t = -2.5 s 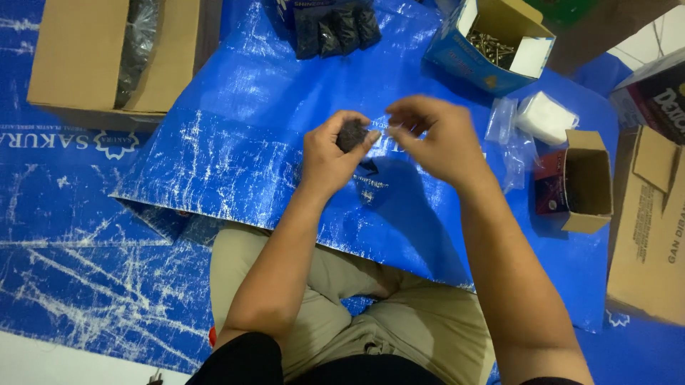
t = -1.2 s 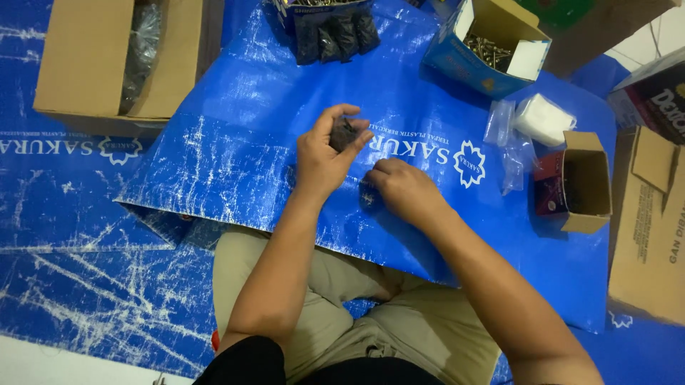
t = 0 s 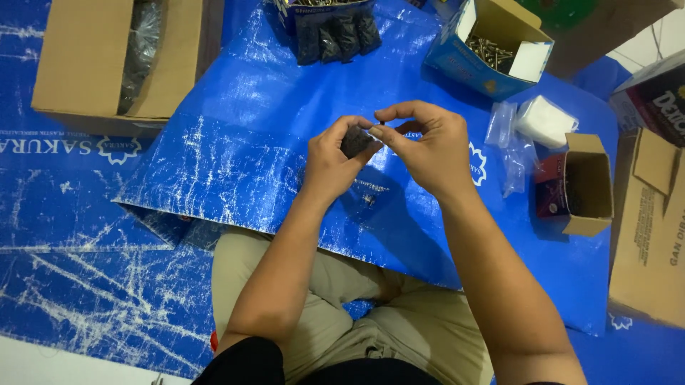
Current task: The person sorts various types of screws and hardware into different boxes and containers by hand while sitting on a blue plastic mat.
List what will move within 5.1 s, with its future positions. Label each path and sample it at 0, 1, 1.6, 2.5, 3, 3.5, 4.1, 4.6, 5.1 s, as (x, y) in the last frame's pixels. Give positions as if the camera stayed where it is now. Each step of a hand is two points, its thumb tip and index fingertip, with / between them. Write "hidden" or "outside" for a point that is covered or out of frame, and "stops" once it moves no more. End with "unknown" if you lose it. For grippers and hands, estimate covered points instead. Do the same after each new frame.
small plastic bag of black screws: (355, 141) (300, 125) (315, 131) (340, 141) (304, 128) (312, 129) (323, 134) (322, 137) (325, 140)
single black screw: hidden (331, 137) (331, 137) (331, 137) (331, 137) (345, 140) hidden hidden hidden
left hand: (378, 144)/(368, 127) (325, 110)/(311, 104) (346, 118)/(329, 111) (370, 137)/(357, 125) (335, 113)/(316, 107) (340, 120)/(321, 109) (350, 128)/(339, 112) (351, 136)/(331, 112) (355, 139)/(338, 118)
right hand: (376, 130)/(382, 114) (373, 202)/(362, 196) (387, 206)/(385, 211) (372, 129)/(366, 116) (367, 121)/(357, 102) (356, 141)/(346, 139) (357, 84)/(357, 64) (348, 79)/(346, 63) (345, 73)/(346, 67)

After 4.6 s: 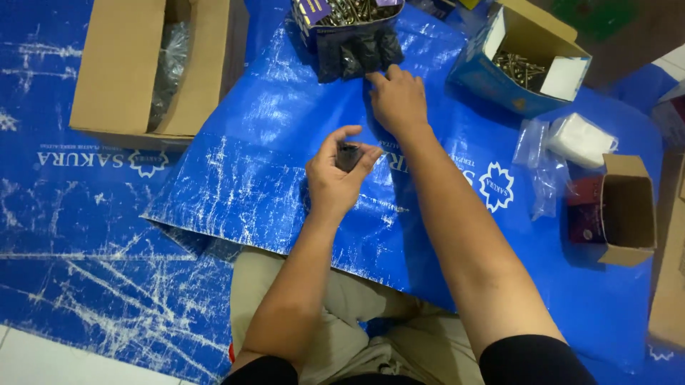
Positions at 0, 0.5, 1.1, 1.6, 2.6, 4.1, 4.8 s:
small plastic bag of black screws: (348, 156) (351, 159) (359, 155) (427, 204) (621, 269) (616, 254) (611, 254)
single black screw: hidden hidden (370, 103) (487, 199) hidden hidden hidden
left hand: (377, 155)/(357, 131) (382, 158)/(365, 137) (386, 158)/(370, 130) (462, 210)/(445, 180) (643, 287)/(637, 273) (647, 272)/(630, 259) (637, 270)/(621, 258)
right hand: (374, 92)/(372, 76) (371, 86)/(372, 80) (374, 103)/(372, 100) (463, 202)/(463, 191) (593, 204)/(589, 192) (606, 209)/(580, 206) (615, 207)/(593, 210)

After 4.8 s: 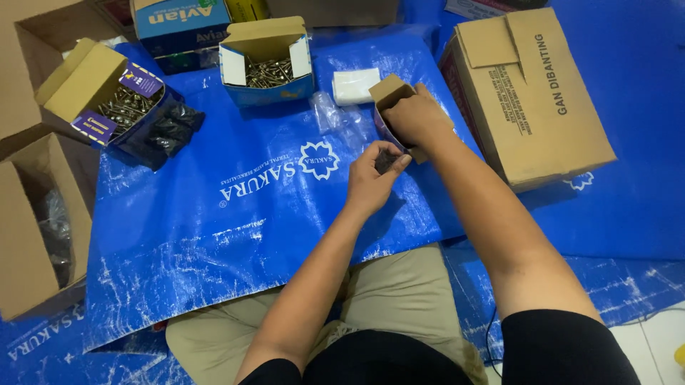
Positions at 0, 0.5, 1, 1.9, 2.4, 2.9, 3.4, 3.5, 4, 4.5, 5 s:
small plastic bag of black screws: (385, 160) (366, 148) (301, 185) (202, 265) (275, 257) (307, 277) (317, 266) (321, 254) (319, 241) (322, 236) (323, 245)
handful of black screws: hidden (396, 115) (351, 129) (239, 227) (235, 233) stops
left hand: (408, 160)/(397, 157) (388, 143)/(377, 143) (319, 176)/(311, 176) (217, 248)/(209, 253) (289, 259)/(273, 246) (295, 309)/(284, 300) (293, 277)/(300, 262) (271, 235)/(273, 221) (256, 222)/(254, 218) (266, 224)/(271, 220) (318, 252)/(317, 242)
right hand: (398, 115)/(396, 124) (402, 123)/(395, 110) (353, 140)/(347, 126) (252, 225)/(235, 220) (280, 282)/(260, 231) (284, 298)/(281, 255) (300, 286)/(302, 264) (302, 272)/(308, 253) (297, 253)/(306, 241) (300, 245)/(309, 236) (298, 250)/(305, 246)

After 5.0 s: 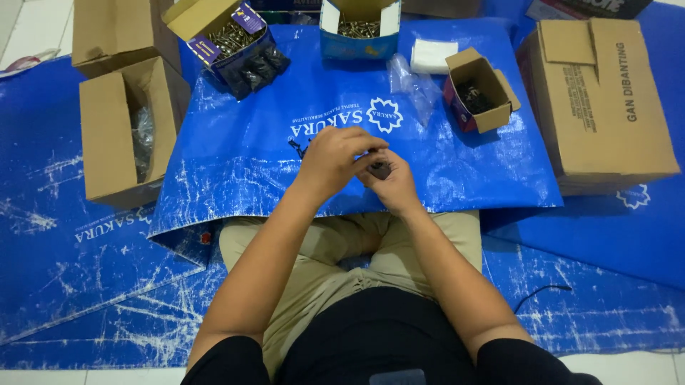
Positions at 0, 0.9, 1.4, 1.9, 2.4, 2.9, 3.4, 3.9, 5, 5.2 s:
small plastic bag of black screws: (379, 170) (378, 172) (376, 175) (379, 173) (382, 172) (384, 180) (383, 182) (382, 188) (384, 177) (384, 178)
left hand: (382, 157)/(383, 147) (324, 145)/(322, 130) (320, 154)/(318, 148) (332, 126)/(332, 124) (382, 155)/(384, 150) (388, 174)/(389, 167) (382, 192)/(373, 187) (373, 189)/(371, 188) (380, 173)/(379, 175) (374, 165)/(377, 152)
right hand: (357, 170)/(364, 168) (355, 176)/(362, 168) (349, 180)/(361, 168) (358, 178)/(366, 170) (360, 175)/(365, 174) (362, 177)/(367, 180) (357, 190)/(368, 182) (362, 201)/(360, 184) (364, 184)/(371, 167) (361, 178)/(370, 170)

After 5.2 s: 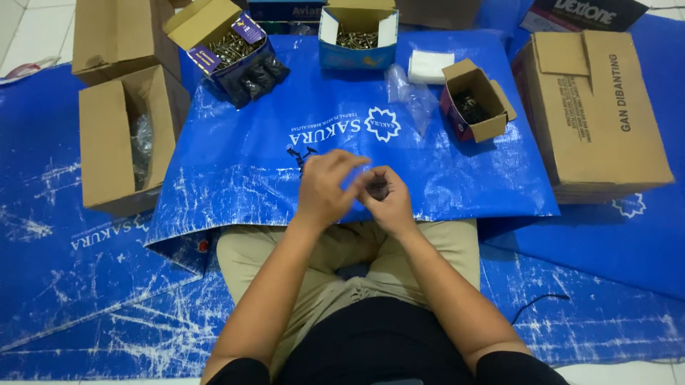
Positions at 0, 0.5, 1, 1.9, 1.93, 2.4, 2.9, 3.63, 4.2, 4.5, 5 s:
small plastic bag of black screws: (378, 188) (371, 195) (369, 195) (375, 193) (375, 193) (376, 191) (375, 194) (374, 200) (374, 201) stops
left hand: (368, 175)/(371, 163) (311, 170)/(312, 160) (308, 164)/(310, 163) (305, 155)/(303, 143) (305, 155)/(303, 144) (355, 173)/(365, 166) (365, 182)/(372, 182) (372, 180)/(374, 182) (373, 186)/(373, 186) (375, 191)/(372, 189) (371, 196)/(367, 192)
right hand: (355, 189)/(364, 180) (349, 200)/(359, 194) (346, 200)/(356, 195) (353, 194)/(363, 190) (353, 194)/(363, 190) (352, 194)/(364, 189) (350, 194)/(362, 194) (349, 202)/(360, 200) (351, 202)/(363, 202) (355, 204)/(363, 199) (350, 210)/(358, 202)

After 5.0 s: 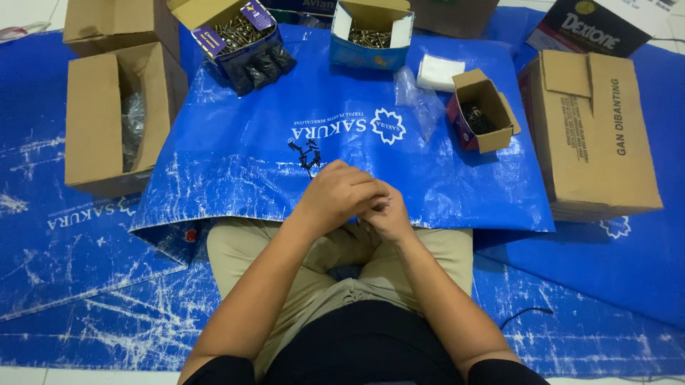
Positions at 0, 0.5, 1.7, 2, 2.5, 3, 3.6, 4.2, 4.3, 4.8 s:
small plastic bag of black screws: (378, 204) (373, 197) (285, 117) (284, 123) (287, 127) (293, 128) (298, 131) stops
single black screw: hidden hidden hidden hidden hidden (321, 101) (292, 102) (292, 94) (290, 90) (268, 88)
left hand: (384, 196)/(380, 191) (372, 192)/(368, 190) (306, 110)/(297, 107) (301, 116)/(294, 111) (304, 120)/(296, 111) (313, 123)/(303, 117) (317, 126)/(308, 122) (323, 127)/(312, 120) (323, 128)/(311, 120) (319, 132)/(310, 123)
right hand: (354, 207)/(362, 200) (348, 212)/(361, 181) (311, 173)/(309, 134) (316, 177)/(311, 154) (326, 152)/(320, 155) (327, 112)/(325, 97) (303, 111)/(298, 98) (300, 107)/(299, 94) (298, 104)/(296, 91) (291, 110)/(293, 98)

